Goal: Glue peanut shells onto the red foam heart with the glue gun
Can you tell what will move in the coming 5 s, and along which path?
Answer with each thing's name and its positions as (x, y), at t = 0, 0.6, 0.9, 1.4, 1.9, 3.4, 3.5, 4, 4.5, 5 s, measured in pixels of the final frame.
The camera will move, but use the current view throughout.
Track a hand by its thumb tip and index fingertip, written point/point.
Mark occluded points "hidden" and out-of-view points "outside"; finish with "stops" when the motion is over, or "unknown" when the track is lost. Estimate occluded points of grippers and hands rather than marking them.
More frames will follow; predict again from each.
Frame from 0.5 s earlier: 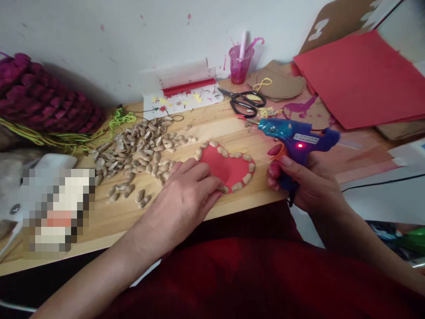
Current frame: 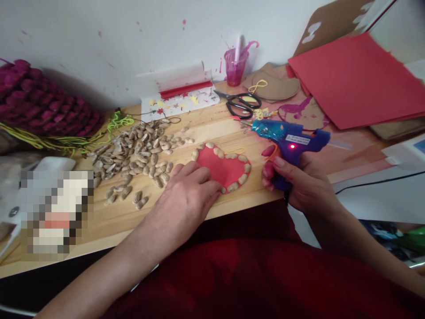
blue hot glue gun: (291, 144) (293, 145) (302, 172) (294, 223) (293, 231) (282, 218) (286, 219) (282, 231) (283, 228) (283, 225)
peanut shell half: (222, 190) (223, 188) (205, 186) (199, 204) (197, 215) (197, 210) (195, 209) (188, 202) stops
left hand: (220, 190)/(219, 194) (217, 186)/(219, 189) (203, 190)/(203, 183) (198, 209)/(199, 204) (197, 219)/(197, 212) (195, 216)/(197, 208) (195, 214)/(195, 207) (188, 208)/(186, 204) (189, 210)/(187, 204) (190, 209)/(189, 208)
right hand: (273, 157)/(267, 155) (275, 158)/(269, 156) (285, 184)/(269, 184) (271, 246)/(259, 245) (268, 257)/(260, 253) (262, 241)/(258, 244) (265, 241)/(257, 243) (262, 254)/(257, 252) (265, 254)/(261, 252) (264, 252)/(261, 253)

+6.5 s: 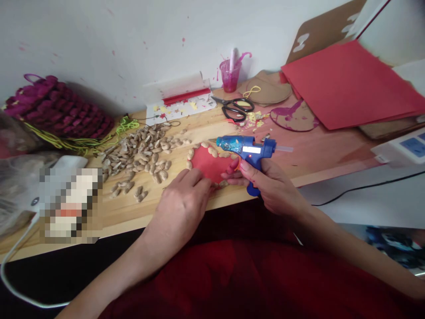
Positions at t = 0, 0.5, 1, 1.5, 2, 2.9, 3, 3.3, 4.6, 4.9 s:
blue hot glue gun: (250, 152) (249, 151) (247, 151) (248, 152) (247, 152) (247, 152) (247, 152) (247, 152) (253, 176) (258, 206)
left hand: (211, 189)/(212, 191) (209, 188)/(210, 194) (213, 187)/(215, 193) (196, 187)/(201, 185) (209, 185)/(210, 188) (210, 186)/(210, 196) (210, 187)/(210, 195) (211, 189)/(213, 195) (185, 195)/(186, 197) (172, 197)/(175, 195)
right hand: (238, 161)/(233, 167) (237, 162)/(233, 168) (235, 163)/(232, 168) (236, 163)/(232, 169) (234, 163)/(232, 168) (234, 163)/(232, 169) (234, 164)/(232, 170) (234, 164)/(233, 170) (244, 187)/(234, 196) (247, 227)/(232, 226)

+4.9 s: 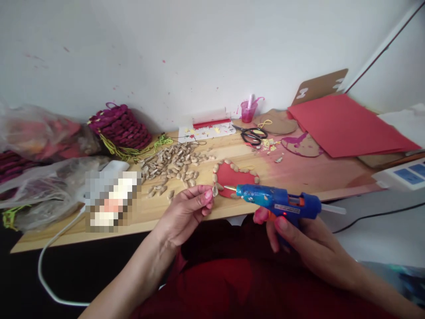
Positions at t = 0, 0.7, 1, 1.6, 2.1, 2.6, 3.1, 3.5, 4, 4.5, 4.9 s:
blue hot glue gun: (282, 204) (280, 211) (278, 209) (277, 208) (276, 208) (277, 216) (278, 215) (279, 213) (275, 209) (277, 174) (268, 173)
peanut shell half: (215, 191) (218, 196) (219, 196) (218, 195) (218, 196) (217, 192) (217, 192) (217, 192) (217, 191) (225, 194) hidden
left hand: (216, 193)/(212, 195) (220, 199)/(215, 204) (220, 200)/(216, 203) (219, 199)/(217, 198) (219, 198)/(215, 197) (217, 196)/(212, 195) (218, 196)/(212, 195) (217, 196)/(212, 195) (218, 195)/(213, 194) (221, 190)/(225, 192) (225, 191)/(226, 193)
right hand: (275, 219)/(261, 221) (270, 226)/(262, 234) (268, 225)/(261, 231) (267, 221)/(261, 230) (267, 222)/(263, 232) (266, 232)/(263, 240) (266, 230)/(267, 242) (269, 229)/(275, 245) (266, 223)/(265, 236) (269, 178)/(260, 181) (260, 178)/(253, 184)

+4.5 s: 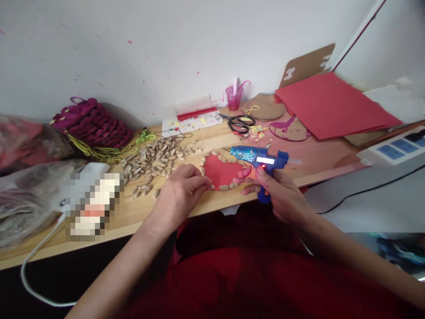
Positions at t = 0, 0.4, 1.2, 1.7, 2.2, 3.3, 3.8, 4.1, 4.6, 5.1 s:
blue hot glue gun: (263, 162) (254, 162) stops
right hand: (254, 167)/(246, 170) (246, 168)/(240, 174) (244, 169)/(240, 176) (244, 168)/(240, 175) (244, 168)/(240, 175) (245, 168)/(239, 173) stops

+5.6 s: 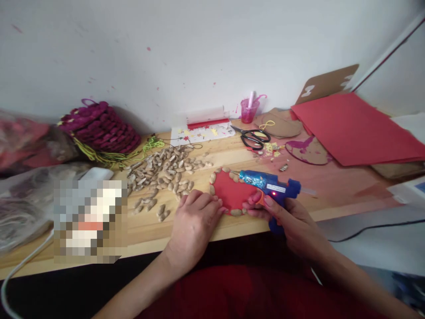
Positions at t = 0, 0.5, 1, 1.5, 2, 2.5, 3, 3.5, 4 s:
blue hot glue gun: (274, 189) (278, 189) (275, 189) (274, 189) (273, 188) (278, 189) (279, 187) (287, 185) (284, 170)
left hand: (224, 208)/(225, 207) (225, 207)/(224, 206) (225, 207)/(223, 205) (226, 207)/(223, 205) (226, 207)/(224, 206) (223, 207)/(222, 207) (216, 208)/(225, 201) (223, 215)/(229, 211) (232, 212)/(231, 215)
right hand: (264, 198)/(256, 198) (262, 199)/(256, 197) (258, 198)/(255, 200) (257, 197)/(255, 199) (257, 198)/(256, 196) (265, 194)/(258, 195) (268, 194)/(259, 197) (276, 191)/(267, 195) (274, 172)/(268, 180)

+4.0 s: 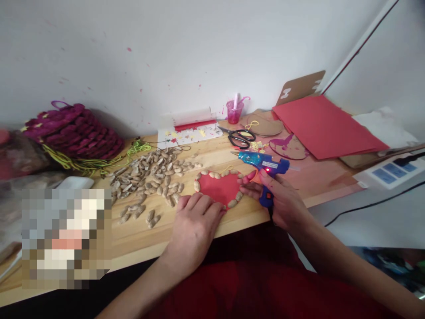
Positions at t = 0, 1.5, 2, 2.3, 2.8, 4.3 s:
blue hot glue gun: (267, 166) (266, 169) (266, 169) (269, 168) (281, 167) (271, 169)
left hand: (222, 210)/(221, 213) (220, 205)/(222, 210) (220, 204)/(218, 216) (222, 208)/(224, 214) (223, 163)/(226, 162) (141, 207)/(147, 208)
right hand: (258, 168)/(253, 176) (258, 171)/(253, 179) (259, 171)/(253, 179) (261, 172)/(254, 179) (272, 170)/(262, 175) (262, 173)/(256, 176)

